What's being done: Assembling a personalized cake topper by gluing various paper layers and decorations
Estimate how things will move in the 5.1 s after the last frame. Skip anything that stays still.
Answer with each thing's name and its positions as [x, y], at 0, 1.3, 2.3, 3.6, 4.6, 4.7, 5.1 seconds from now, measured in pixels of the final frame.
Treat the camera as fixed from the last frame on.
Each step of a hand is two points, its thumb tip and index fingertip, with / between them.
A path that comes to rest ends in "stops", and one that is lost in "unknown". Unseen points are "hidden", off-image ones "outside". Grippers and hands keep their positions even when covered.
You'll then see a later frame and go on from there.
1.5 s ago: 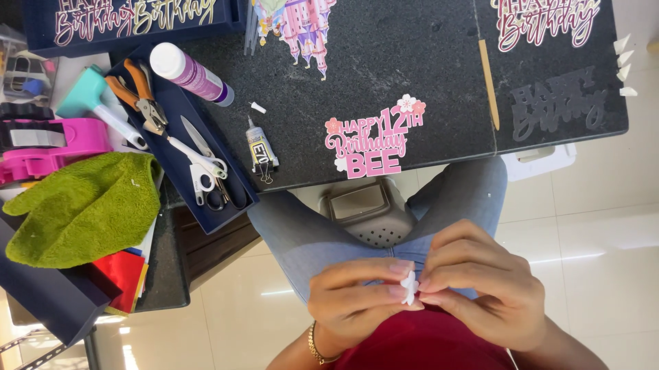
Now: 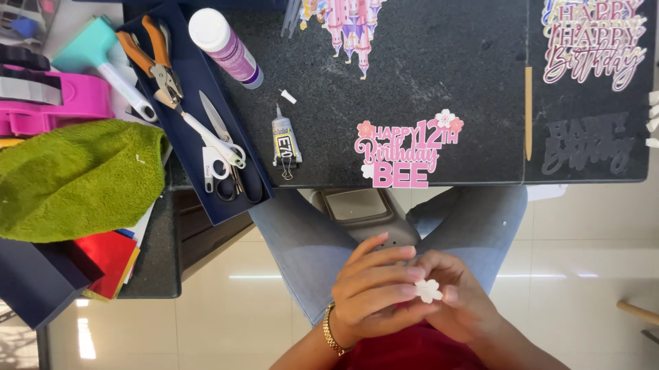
small pink paper flower with white back: [428, 291] [352, 151] [355, 152] [362, 162] [362, 164] [362, 163] hidden
left hand: [438, 310]/[410, 289] [354, 173]/[355, 169] [357, 171]/[356, 166] [368, 180]/[369, 166] [365, 186]/[364, 166] [360, 182]/[358, 162] [365, 175]/[367, 164]
right hand: [445, 290]/[422, 278] [360, 163]/[360, 160] [364, 162]/[363, 162] [438, 161]/[434, 170] [455, 198]/[441, 206] [448, 202]/[437, 209] [412, 197]/[411, 184]

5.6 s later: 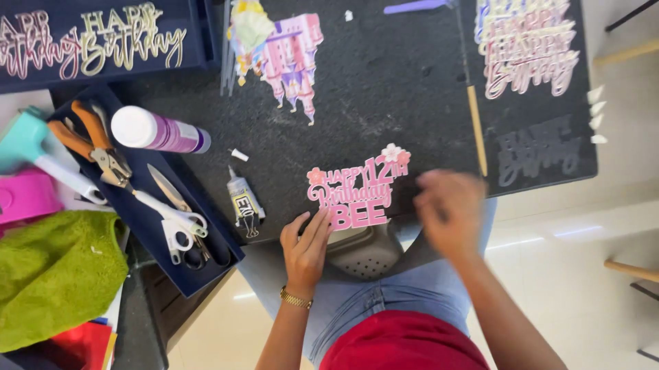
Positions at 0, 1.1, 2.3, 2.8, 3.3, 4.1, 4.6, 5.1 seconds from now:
long acrylic topper stick: [478, 131] [433, 263] [486, 334] [474, 333] [465, 327] [460, 321] [444, 315] [432, 312]
left hand: [332, 226]/[330, 214] [474, 358]/[488, 328] outside outside outside outside outside outside
right hand: [422, 194]/[425, 185] [533, 350]/[538, 346] outside outside outside outside outside outside

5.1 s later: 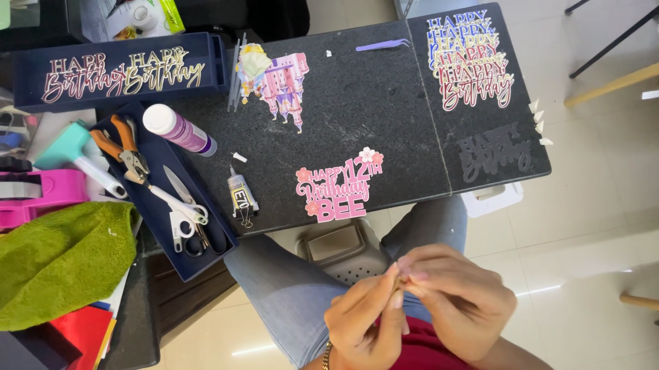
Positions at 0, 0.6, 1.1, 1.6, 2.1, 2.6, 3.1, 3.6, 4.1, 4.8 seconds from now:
long acrylic topper stick: [399, 282] [407, 290] [409, 305] [408, 308] [407, 310] [416, 319] [439, 328] [448, 329] [436, 307] [440, 299]
left hand: [395, 291]/[397, 270] [400, 295]/[403, 277] [398, 305]/[404, 293] [395, 313]/[406, 299] [397, 313]/[404, 300] [406, 321]/[417, 309] [432, 331]/[443, 317] [438, 326]/[449, 317] [426, 311]/[438, 298] [433, 311]/[440, 294]
right hand: [414, 284]/[412, 277] [415, 290]/[417, 287] [417, 301]/[418, 306] [410, 319]/[414, 318] [404, 320]/[411, 317] [418, 329]/[418, 331] [437, 333]/[442, 334] [452, 332]/[450, 334] [443, 303]/[441, 313] [450, 291]/[448, 302]

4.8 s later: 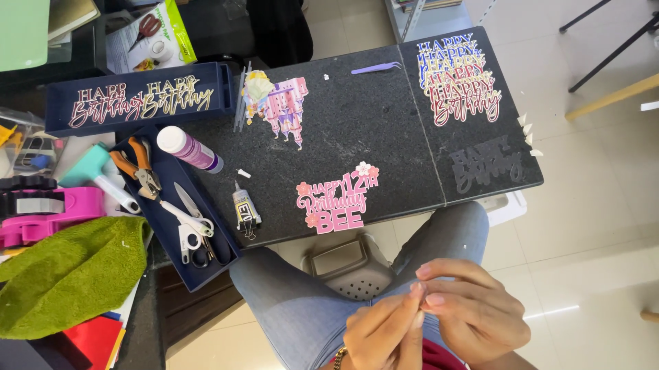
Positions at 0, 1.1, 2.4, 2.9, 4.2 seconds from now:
long acrylic topper stick: [423, 295] [395, 285] [380, 231] [389, 233] [368, 184]
left hand: [416, 306]/[421, 290] [390, 287]/[393, 279] [370, 237]/[385, 218] [385, 224]/[399, 213] [321, 125]/[334, 118]
right hand: [433, 288]/[431, 298] [405, 290]/[396, 285] [390, 243]/[386, 227] [403, 218]/[394, 215] [415, 244]/[411, 244]

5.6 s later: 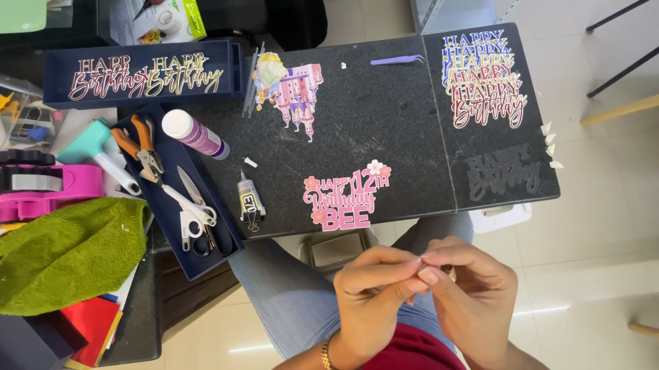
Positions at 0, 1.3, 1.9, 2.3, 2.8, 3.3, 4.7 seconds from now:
long acrylic topper stick: [420, 267] [412, 266] [428, 278] [434, 276] [401, 241] [430, 220] [426, 265]
brown backing paper strip: hidden hidden hidden hidden [413, 269] [434, 255] hidden
left hand: [421, 280]/[419, 266] [413, 280]/[408, 269] [423, 290]/[423, 275] [423, 280]/[430, 269] [381, 200]/[382, 183] [419, 161]/[412, 147] [428, 238]/[425, 230]
right hand: [424, 272]/[427, 262] [419, 273]/[422, 266] [443, 276]/[440, 277] [447, 270]/[441, 269] [433, 289]/[425, 285] [459, 301]/[457, 301] [433, 269]/[425, 275]

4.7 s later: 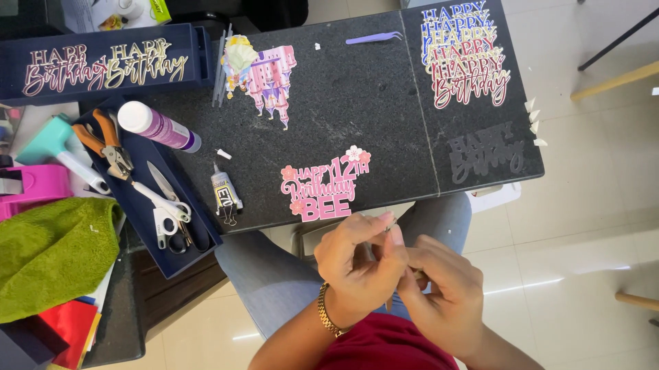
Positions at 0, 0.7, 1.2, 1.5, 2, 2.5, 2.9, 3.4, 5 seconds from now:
long acrylic topper stick: [391, 257] [391, 266] [393, 258] [391, 256] [375, 254] [385, 263] [370, 254] [364, 234] hidden
left hand: [393, 229]/[388, 221] [374, 234]/[365, 226] [384, 240]/[375, 233] [381, 238]/[372, 232] [353, 215]/[346, 206] [369, 217]/[367, 209] [351, 195]/[344, 188] [331, 162]/[326, 156] [406, 170]/[397, 167]
right hand: [400, 260]/[391, 268] [402, 261]/[395, 255] [393, 266]/[387, 268] [393, 261]/[396, 274] [400, 274]/[400, 276] [391, 270]/[391, 266] [398, 283]/[396, 285] [407, 307]/[407, 312] [522, 140]/[504, 155]

